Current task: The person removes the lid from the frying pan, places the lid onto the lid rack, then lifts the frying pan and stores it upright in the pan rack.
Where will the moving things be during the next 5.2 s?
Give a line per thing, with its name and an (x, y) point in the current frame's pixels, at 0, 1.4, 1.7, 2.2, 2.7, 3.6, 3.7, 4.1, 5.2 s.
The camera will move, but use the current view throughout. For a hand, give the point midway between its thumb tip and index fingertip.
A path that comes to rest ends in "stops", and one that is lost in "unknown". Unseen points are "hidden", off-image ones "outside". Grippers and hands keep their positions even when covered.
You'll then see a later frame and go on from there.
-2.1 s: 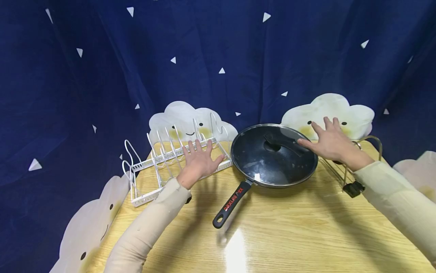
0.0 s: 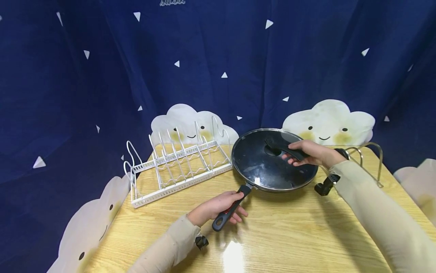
glass lid with black handle: (275, 159) (275, 159) (275, 160) (274, 160) (275, 160) (279, 150) (283, 147) (295, 138) (357, 113)
left hand: (246, 196) (246, 199) (246, 199) (246, 199) (245, 199) (239, 193) (238, 187) (243, 172) (289, 152)
right hand: (288, 149) (283, 151) (282, 151) (282, 151) (282, 151) (289, 144) (292, 142) (305, 137) (357, 126)

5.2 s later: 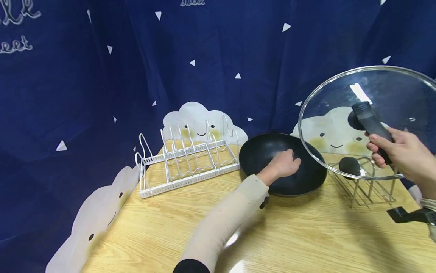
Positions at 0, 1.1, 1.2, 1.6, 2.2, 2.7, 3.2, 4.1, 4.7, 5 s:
glass lid with black handle: (371, 121) (425, 126) (427, 126) (432, 132) (430, 137) (420, 146) (414, 151) (395, 164) (393, 168) (390, 167)
left hand: (297, 157) (351, 162) (352, 163) (360, 163) (357, 169) (351, 171) (350, 172) (347, 172) stops
right hand: (371, 135) (410, 147) (414, 149) (419, 154) (418, 160) (409, 171) (400, 172) (379, 184) (372, 186) (367, 184)

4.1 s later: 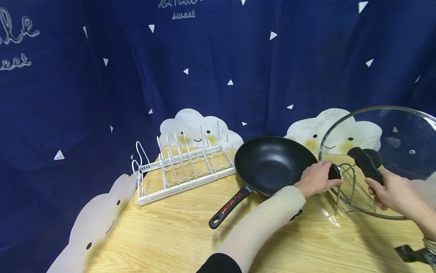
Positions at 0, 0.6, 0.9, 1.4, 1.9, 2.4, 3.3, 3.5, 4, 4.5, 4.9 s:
glass lid with black handle: (381, 162) (380, 165) (377, 165) (374, 164) stops
left hand: (339, 171) (338, 172) (337, 173) (336, 173) (337, 173) (337, 174) (317, 171) (305, 171) (269, 169) (243, 181) (230, 188)
right hand: (369, 181) (362, 184) (357, 182) (350, 177) (348, 175) (348, 176) (356, 171) (354, 169) (324, 171) (287, 195) (266, 202)

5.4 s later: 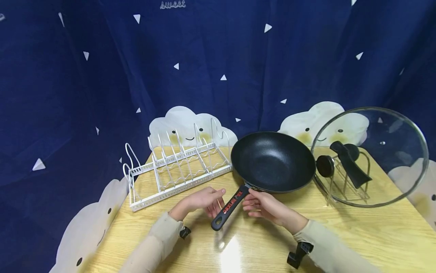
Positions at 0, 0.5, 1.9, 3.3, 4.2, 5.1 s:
left hand: (226, 200) (232, 208) (245, 214) (273, 219) (288, 220) (296, 217)
right hand: (248, 195) (243, 192) (245, 194) (261, 197) (270, 198) (275, 197)

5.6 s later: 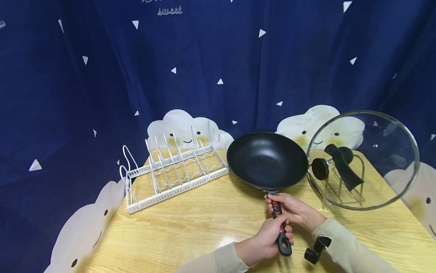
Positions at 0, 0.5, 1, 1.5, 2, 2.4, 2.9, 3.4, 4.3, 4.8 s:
black frying pan: (267, 162) (267, 161) (267, 158) (267, 147) (266, 141) (271, 134) (277, 129) (274, 120) (244, 107) (231, 108)
left hand: (290, 219) (290, 219) (290, 220) (291, 214) (290, 213) (284, 216) (283, 215) (276, 210) (264, 207) (257, 204)
right hand: (269, 197) (267, 197) (267, 196) (268, 189) (265, 186) (265, 183) (265, 182) (258, 180) (242, 179) (235, 177)

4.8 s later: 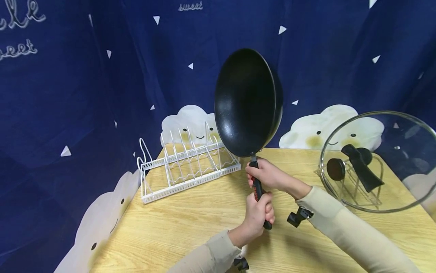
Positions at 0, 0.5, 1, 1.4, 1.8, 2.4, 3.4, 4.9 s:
black frying pan: (248, 104) (240, 103) (234, 105) (233, 105) (227, 107) (222, 111) (219, 123) (218, 131)
left hand: (271, 200) (267, 197) (259, 194) (256, 192) (253, 190) (251, 186) (250, 192) (249, 192)
right hand: (250, 173) (245, 171) (238, 170) (234, 170) (233, 169) (230, 168) (228, 174) (227, 177)

